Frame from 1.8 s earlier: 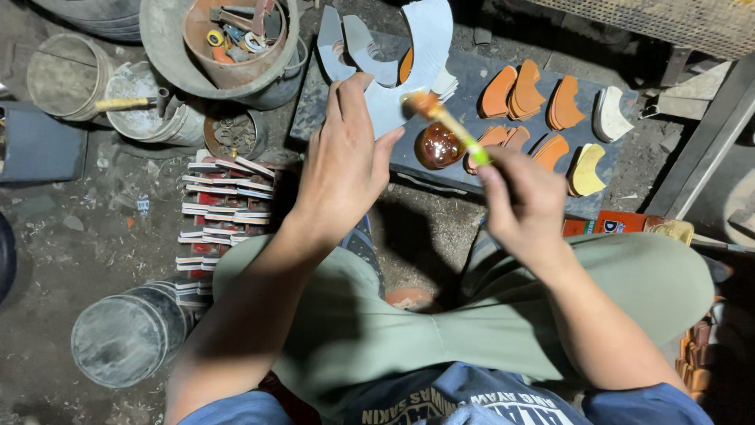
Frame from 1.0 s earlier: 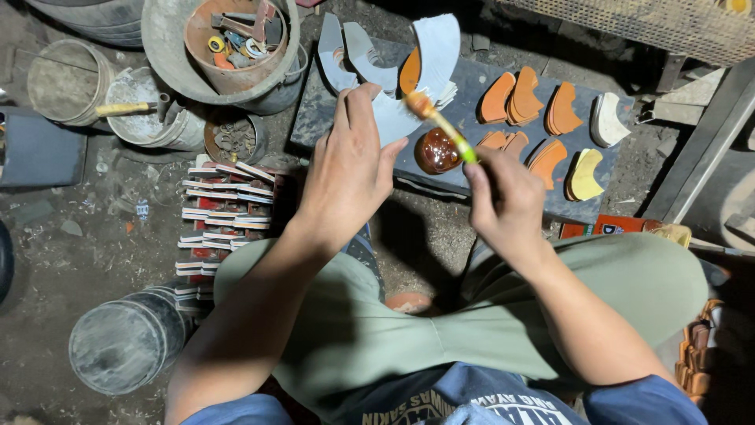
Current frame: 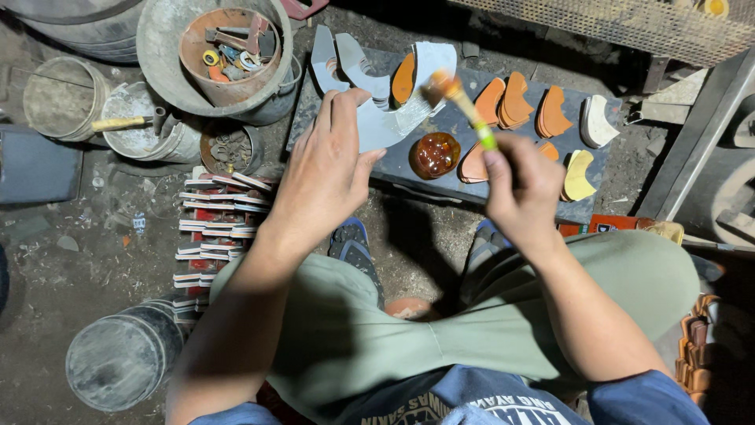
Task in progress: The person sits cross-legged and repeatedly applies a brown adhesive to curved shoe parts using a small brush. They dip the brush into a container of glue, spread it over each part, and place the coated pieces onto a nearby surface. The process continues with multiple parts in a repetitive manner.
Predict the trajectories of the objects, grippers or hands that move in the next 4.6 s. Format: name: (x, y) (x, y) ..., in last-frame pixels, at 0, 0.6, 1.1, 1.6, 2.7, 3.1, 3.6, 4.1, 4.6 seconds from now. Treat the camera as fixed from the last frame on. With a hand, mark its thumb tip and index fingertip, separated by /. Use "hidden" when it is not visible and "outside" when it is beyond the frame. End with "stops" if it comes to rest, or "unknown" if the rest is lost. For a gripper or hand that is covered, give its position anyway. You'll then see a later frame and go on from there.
green and white toothbrush: (475, 120) (518, 80) (505, 108) (547, 85) (550, 92) (546, 107) (537, 125) (593, 104) (565, 142)
curved light grey shoe part: (408, 116) (432, 96) (429, 100) (446, 110) (470, 117) (477, 127) (464, 148) (497, 135) (489, 145)
left hand: (375, 152)/(360, 98) (386, 136)/(377, 73) (381, 139)/(375, 73) (395, 150)/(391, 82) (423, 148)/(428, 88) (429, 157)/(435, 97) (417, 179)/(421, 119) (442, 170)/(449, 110) (435, 178)/(438, 114)
right hand: (488, 148)/(490, 144) (531, 114)/(531, 110) (533, 129)/(534, 122) (561, 116)/(562, 113) (567, 116)/(569, 114) (567, 132)/(571, 132) (558, 148)/(563, 149) (604, 133)/(608, 136) (597, 164)/(602, 165)

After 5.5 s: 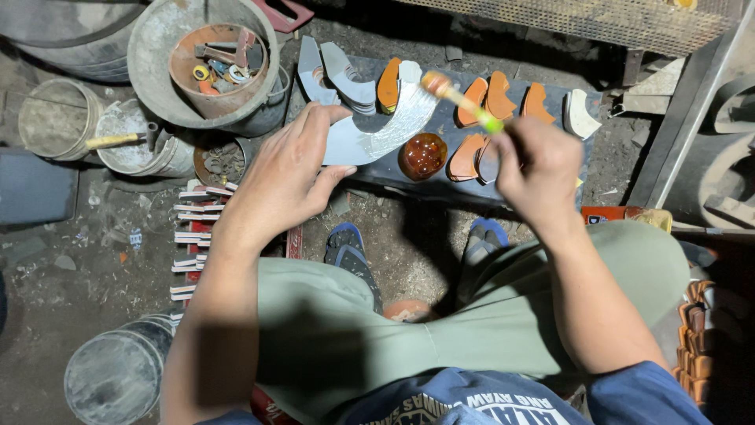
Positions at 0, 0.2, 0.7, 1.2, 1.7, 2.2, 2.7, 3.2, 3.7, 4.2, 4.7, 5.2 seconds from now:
green and white toothbrush: (477, 112) (565, 71) (455, 151) (440, 161) (424, 151) (428, 150) (471, 116) (469, 124) (424, 163) (449, 152) (452, 132) (431, 167)
curved light grey shoe part: (389, 137) (388, 131) (388, 119) (398, 129) (363, 140) (373, 128) (413, 100) (389, 124) (362, 146) (368, 142) (354, 138) (373, 163)
left hand: (348, 170)/(340, 113) (363, 162)/(349, 116) (394, 161)/(401, 168) (393, 170)/(400, 178) (360, 177)/(372, 181) (371, 166)/(381, 171) (410, 146)/(418, 151) (386, 176)/(395, 183) (367, 195)/(378, 196) (370, 192)/(380, 192) (355, 187)/(368, 191) (374, 209)/(382, 211)
right hand: (499, 132)/(507, 134) (574, 101)/(585, 108) (471, 183)/(466, 177) (465, 188)/(462, 184) (439, 181)/(440, 178) (445, 179)/(444, 180) (484, 145)/(485, 148) (479, 158)/(481, 163) (441, 192)/(445, 195) (458, 177)/(463, 180) (457, 163)/(460, 168) (449, 193)/(456, 198)

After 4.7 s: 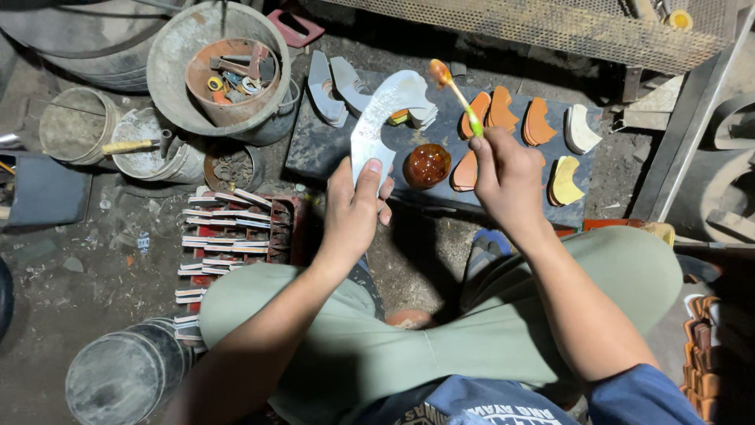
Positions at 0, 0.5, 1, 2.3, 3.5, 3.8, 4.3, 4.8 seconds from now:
green and white toothbrush: (467, 110) (447, 143) (479, 132) (508, 143) (462, 171) (463, 175) (478, 166) (476, 173)
curved light grey shoe part: (374, 113) (392, 136) (414, 139) (410, 153) (370, 160) (367, 166) (384, 176) (380, 179)
left hand: (373, 160)/(385, 166) (392, 180)/(399, 185) (413, 185)/(410, 190) (403, 203)/(407, 210) (371, 201)/(382, 202) (369, 211)/(380, 213) (381, 220)/(389, 226) (379, 225)/(386, 230)
right hand: (471, 140)/(474, 145) (464, 168)/(470, 173) (491, 157)/(498, 163) (517, 170)/(522, 175) (480, 194)/(490, 199) (479, 200)/(484, 201) (488, 189)/(496, 194) (487, 199)/(491, 201)

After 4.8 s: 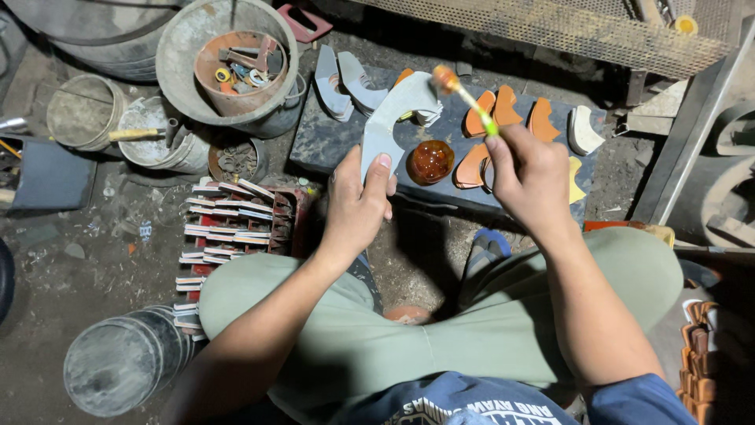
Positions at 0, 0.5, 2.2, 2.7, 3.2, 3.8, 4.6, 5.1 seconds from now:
green and white toothbrush: (479, 112) (473, 120) (479, 148) hidden hidden (451, 170) (463, 206) (465, 191)
curved light grey shoe part: (386, 112) (377, 109) hidden (226, 346) (243, 340) (250, 344) (241, 351) hidden
right hand: (489, 137)/(492, 141) (484, 143)/(490, 148) (480, 181)/(478, 182) (495, 162)/(483, 164) (484, 172)/(478, 177) (460, 189)/(464, 197) (467, 229)/(471, 227) (479, 215)/(485, 210)

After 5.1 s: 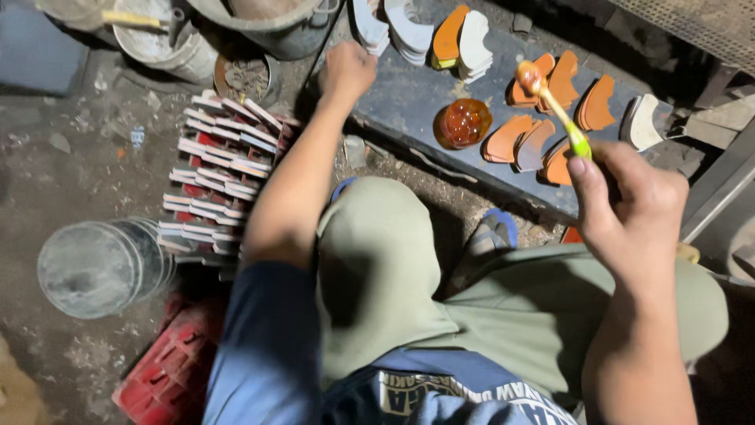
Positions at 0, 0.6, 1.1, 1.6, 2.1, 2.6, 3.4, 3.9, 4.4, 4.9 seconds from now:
green and white toothbrush: (569, 128) (587, 146) (519, 81) (505, 115) (477, 144) (472, 133) (476, 133) (481, 154) stops
curved light grey shoe part: (365, 20) outside (413, 10) (396, 194) (346, 144) (358, 144) (352, 152) (360, 151) (382, 126) (376, 123)
left hand: (377, 57)/(365, 61) outside (419, 52)/(418, 42) (375, 186)/(389, 131) (362, 158)/(345, 130) (369, 160)/(350, 138) (364, 164)/(348, 139) (364, 163)/(352, 122) (380, 134)/(372, 86) (380, 127)/(370, 76)
right hand: (579, 159)/(587, 155) (595, 169)/(601, 157) (476, 117)/(492, 124) (471, 162)/(492, 148) (473, 159)/(485, 150) (479, 165)/(482, 160) (486, 160)/(480, 145) (488, 191)/(489, 146) (495, 194)/(496, 159) (488, 197)/(487, 156)

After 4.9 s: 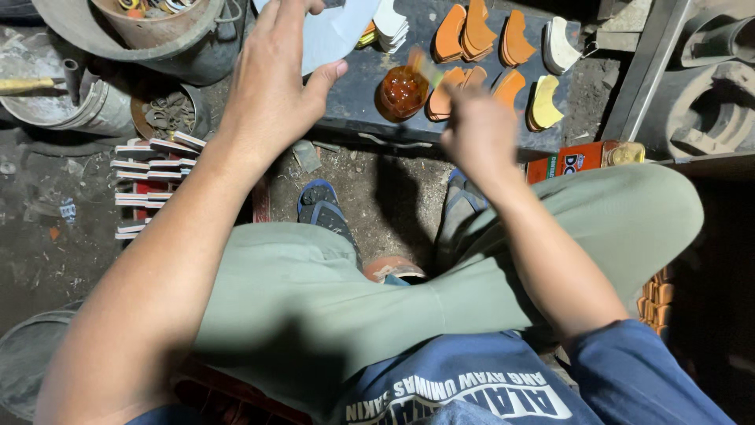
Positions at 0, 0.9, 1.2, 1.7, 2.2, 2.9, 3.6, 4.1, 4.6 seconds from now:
green and white toothbrush: (440, 80) (473, 36) (434, 82) (429, 89) (539, 19) (442, 60) (427, 58) (439, 54) (430, 60)
curved light grey shoe part: (339, 38) (352, 40) (361, 48) (368, 47) (364, 33) (381, 16) (380, 16) (381, 13) (377, 32)
left hand: (339, 69)/(315, 10) (339, 75)/(323, 11) (341, 82)/(325, 14) (350, 80)/(327, 9) (345, 71)/(310, 11) (362, 63)/outside (361, 62)/outside (357, 63)/outside (351, 69)/(323, 1)
right hand: (459, 123)/(445, 82) (492, 106)/(484, 64) (458, 119)/(439, 85) (453, 119)/(435, 90) (559, 75)/(554, 25) (465, 101)/(457, 62) (451, 105)/(447, 63) (447, 92)/(450, 64) (447, 95)/(449, 69)

